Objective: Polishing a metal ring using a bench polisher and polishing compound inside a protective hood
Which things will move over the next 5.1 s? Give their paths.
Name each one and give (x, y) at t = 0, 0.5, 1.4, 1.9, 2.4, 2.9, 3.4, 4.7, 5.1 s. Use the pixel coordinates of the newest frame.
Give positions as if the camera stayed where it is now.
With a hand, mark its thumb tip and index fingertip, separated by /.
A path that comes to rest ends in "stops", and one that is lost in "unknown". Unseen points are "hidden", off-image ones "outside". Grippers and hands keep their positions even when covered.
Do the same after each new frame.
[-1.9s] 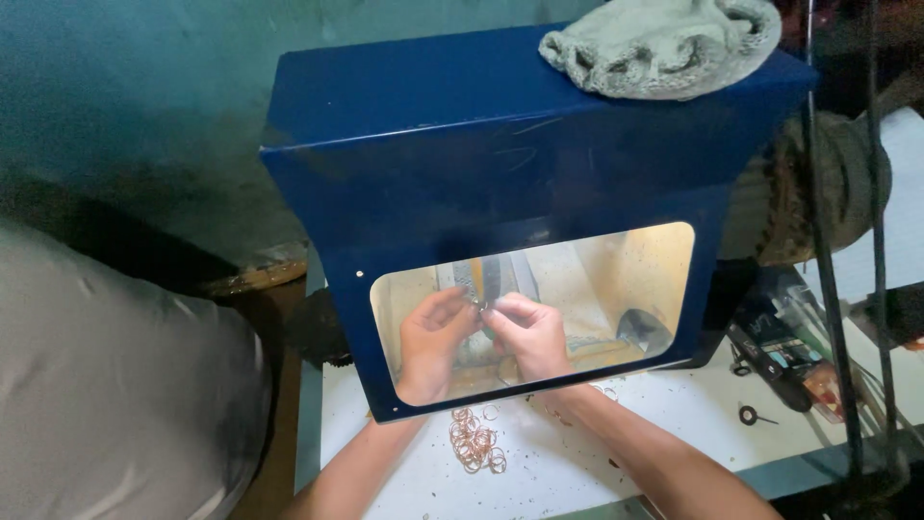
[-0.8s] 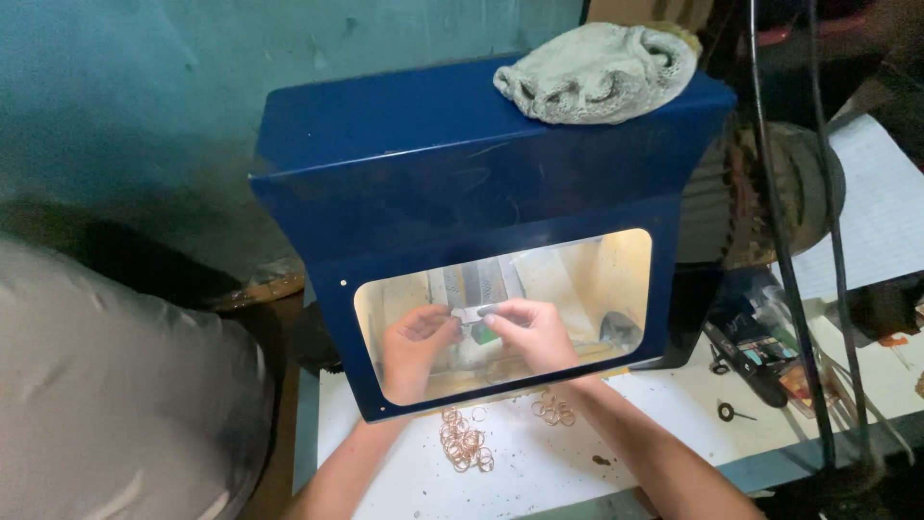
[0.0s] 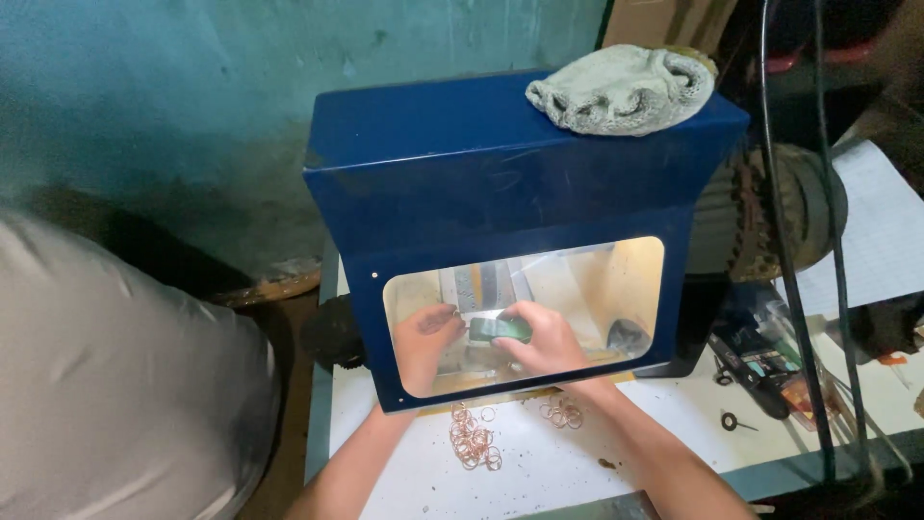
small metal ring: (461, 316) (461, 315) (462, 314) (462, 314) (480, 318) (484, 316) (476, 312) (483, 319) (489, 320)
green polishing compound bar: (500, 329) (512, 327) (524, 319) (517, 316) hidden hidden hidden (531, 314) (531, 314)
left hand: (460, 320)/(452, 305) (458, 315)/(454, 305) (460, 317)/(454, 306) (460, 317)/(453, 304) (478, 316)/(476, 312) (478, 313)/(472, 306) (474, 317)/(462, 299) (481, 323)/(471, 308) (487, 325)/(477, 314)
right hand: (498, 341)/(503, 316) (489, 331)/(502, 313) (497, 324)/(508, 310) (509, 323)/(522, 309) (484, 326)/(482, 321) (487, 317)/(481, 316) (475, 322)/(474, 321) (479, 328)/(478, 319) (495, 326)/(489, 320)

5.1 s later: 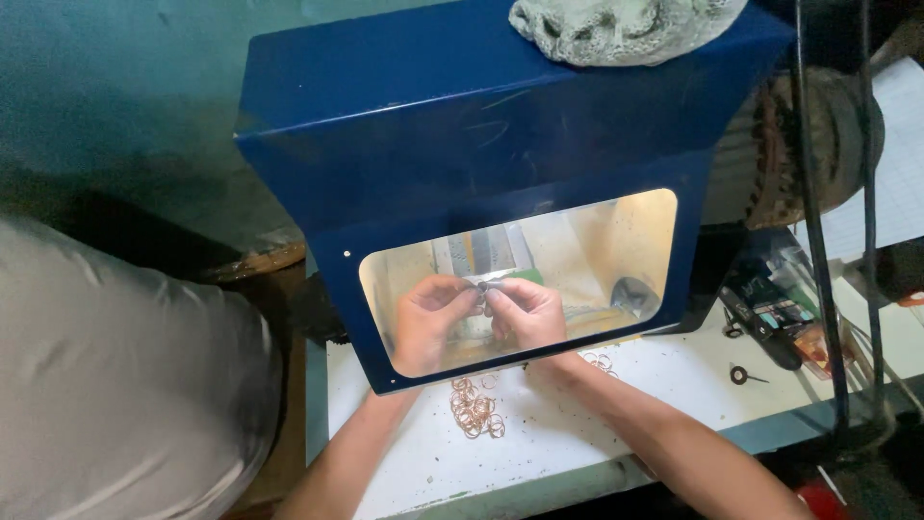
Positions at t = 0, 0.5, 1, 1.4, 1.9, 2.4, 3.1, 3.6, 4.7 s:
left hand: (480, 293)/(468, 281) (472, 292)/(457, 269) (476, 289)/(467, 282) (467, 282)/(454, 266) (476, 289)/(466, 282) (473, 293)/(462, 277) (481, 298)/(470, 286) (468, 277)/(462, 271) (466, 283)/(460, 266)
right hand: (488, 293)/(482, 287) (475, 293)/(473, 284) (487, 287)/(480, 282) (476, 288)/(472, 280) (481, 290)/(477, 284) (479, 299)/(476, 292) (482, 291)/(480, 282) (482, 295)/(475, 279) (469, 296)/(464, 285)

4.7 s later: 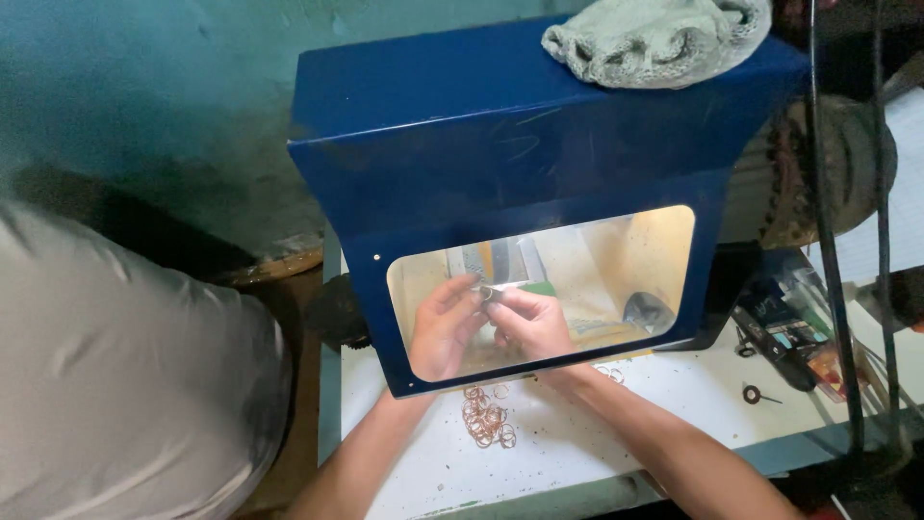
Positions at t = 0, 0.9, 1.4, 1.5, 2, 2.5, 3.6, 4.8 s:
left hand: (483, 293)/(477, 277) (489, 294)/(482, 280) (489, 289)/(484, 287) (487, 288)/(481, 281) (491, 293)/(488, 291) (495, 301)/(489, 296) (492, 296)/(484, 283) (489, 291)/(483, 283)
right hand: (486, 305)/(481, 295) (495, 306)/(489, 290) (498, 293)/(494, 292) (496, 295)/(494, 292) (502, 294)/(493, 294) (502, 303)/(497, 298) (494, 302)/(490, 295) (494, 300)/(493, 299)

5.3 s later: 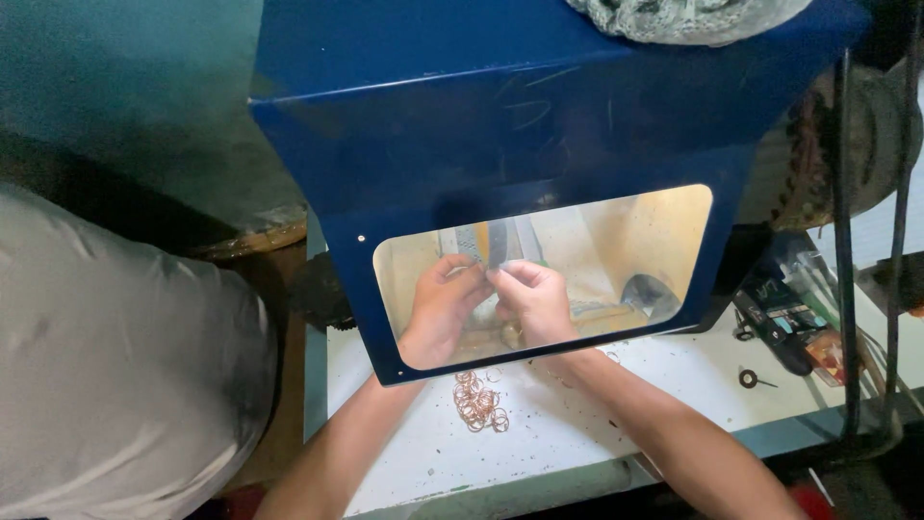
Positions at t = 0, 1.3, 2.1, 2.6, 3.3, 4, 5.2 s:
left hand: (483, 268)/(478, 264) (489, 268)/(482, 265) (489, 280)/(485, 268) (487, 273)/(492, 273) (488, 289)/(476, 269) (487, 284)/(478, 268) (493, 289)/(482, 265)
right hand: (489, 271)/(489, 273) (484, 276)/(490, 276) (484, 283)/(489, 280) (488, 272)/(496, 284) (478, 284)/(492, 298) (489, 274)/(489, 276) (490, 284)/(488, 281)

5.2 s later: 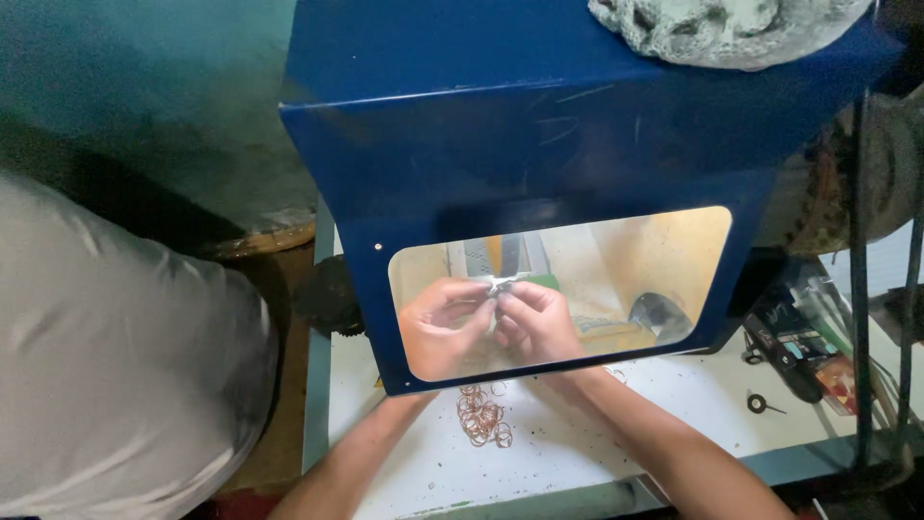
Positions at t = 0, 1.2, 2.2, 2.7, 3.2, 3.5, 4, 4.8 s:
left hand: (500, 303)/(490, 278) (494, 297)/(494, 295) (485, 282)/(484, 278) (491, 290)/(491, 282) (491, 285)/(469, 267) (485, 284)/(463, 264) (499, 297)/(497, 294) (486, 283)/(480, 275)

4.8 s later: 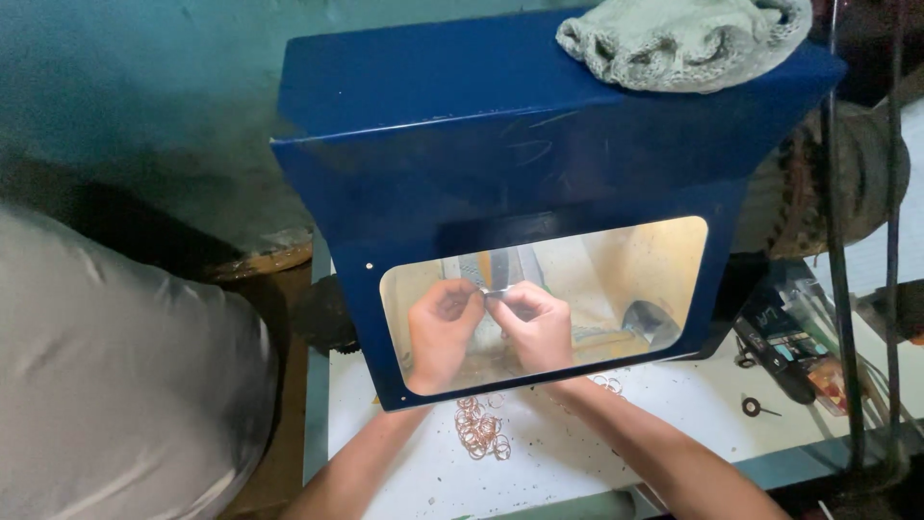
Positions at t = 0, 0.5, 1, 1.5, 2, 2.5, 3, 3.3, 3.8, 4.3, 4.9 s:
left hand: (481, 294)/(474, 287) (487, 292)/(492, 292) (491, 291)/(493, 295) (488, 303)/(472, 288) (487, 293)/(472, 290) (487, 292)/(475, 289) (490, 309)/(473, 300) (492, 305)/(480, 297) (485, 294)/(477, 292) (485, 295)/(478, 290) (482, 299)/(470, 293)
right hand: (489, 301)/(490, 305) (489, 303)/(487, 295) (487, 298)/(490, 301) (492, 307)/(489, 312) (489, 308)/(491, 302) (487, 299)/(492, 294) (485, 322)/(489, 322) (488, 316)/(491, 310) (490, 304)/(490, 304) stops

